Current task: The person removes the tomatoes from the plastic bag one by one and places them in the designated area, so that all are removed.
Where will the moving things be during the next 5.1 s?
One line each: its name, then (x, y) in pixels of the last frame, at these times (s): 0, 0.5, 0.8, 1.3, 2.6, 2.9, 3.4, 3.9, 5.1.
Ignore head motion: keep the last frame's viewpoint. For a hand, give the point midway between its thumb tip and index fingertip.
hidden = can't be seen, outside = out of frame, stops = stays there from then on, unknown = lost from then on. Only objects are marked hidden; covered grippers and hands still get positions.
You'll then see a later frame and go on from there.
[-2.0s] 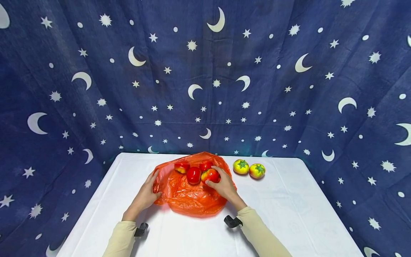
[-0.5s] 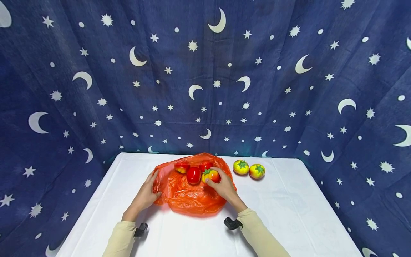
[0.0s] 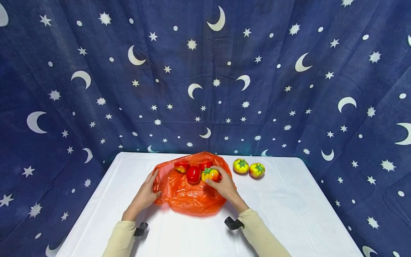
red and yellow tomato: (211, 176) (210, 175) (212, 174) (217, 175) (237, 175) (240, 177) (243, 178) stops
right hand: (209, 175) (208, 175) (212, 175) (217, 176) (238, 176) (242, 177) (246, 179) stops

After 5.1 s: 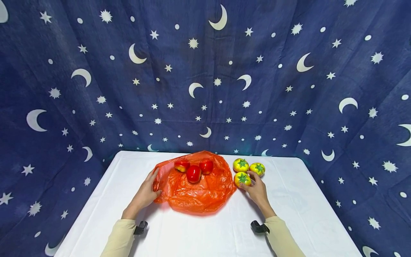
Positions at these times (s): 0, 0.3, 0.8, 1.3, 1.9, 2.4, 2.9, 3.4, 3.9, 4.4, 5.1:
right hand: (246, 179) (246, 179) (247, 174) (239, 173) (225, 175) (213, 176) (206, 175) (201, 173) (199, 174) (195, 174) (193, 177)

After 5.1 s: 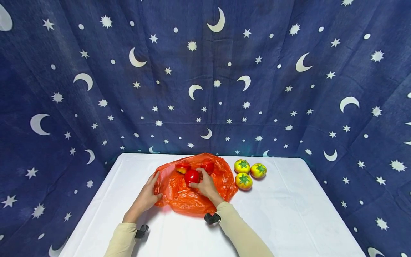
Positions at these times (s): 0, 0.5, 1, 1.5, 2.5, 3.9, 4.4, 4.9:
red and yellow tomato: (193, 178) (194, 178) (194, 178) (196, 177) (203, 176) (217, 178) (224, 179) (231, 180)
right hand: (194, 178) (194, 178) (194, 178) (197, 177) (204, 175) (217, 177) (224, 179) (231, 180)

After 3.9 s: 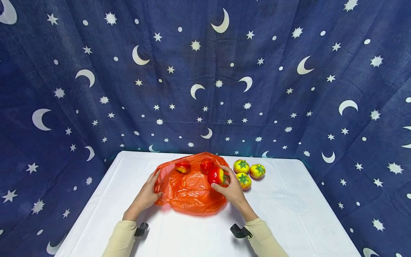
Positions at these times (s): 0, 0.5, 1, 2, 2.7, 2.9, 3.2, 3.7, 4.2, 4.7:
red and yellow tomato: (218, 177) (224, 178) (232, 180) (243, 180) (253, 181) (257, 182) (260, 183) stops
right hand: (218, 176) (224, 179) (231, 179) (243, 178) (253, 180) (257, 180) (261, 182) stops

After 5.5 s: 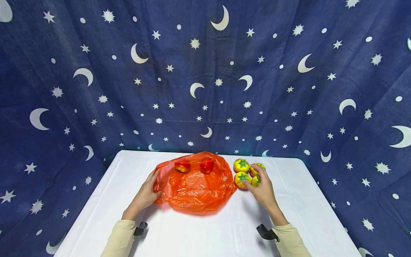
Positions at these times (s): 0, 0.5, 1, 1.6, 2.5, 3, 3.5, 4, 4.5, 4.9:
right hand: (249, 174) (228, 176) (209, 177) (196, 177) (190, 170) (186, 168) stops

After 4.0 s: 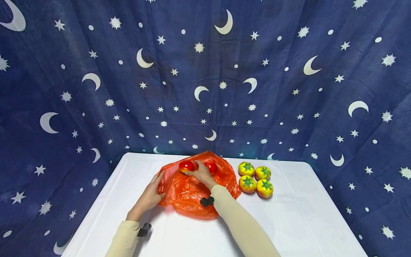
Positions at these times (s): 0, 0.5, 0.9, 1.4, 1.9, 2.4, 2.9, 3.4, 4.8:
red and yellow tomato: (187, 168) (187, 168) (186, 169) (185, 173) (186, 173) (188, 175) (195, 177) (202, 179) (220, 183)
right hand: (190, 168) (189, 168) (188, 169) (187, 171) (188, 172) (191, 174) (198, 175) (206, 177) (222, 182)

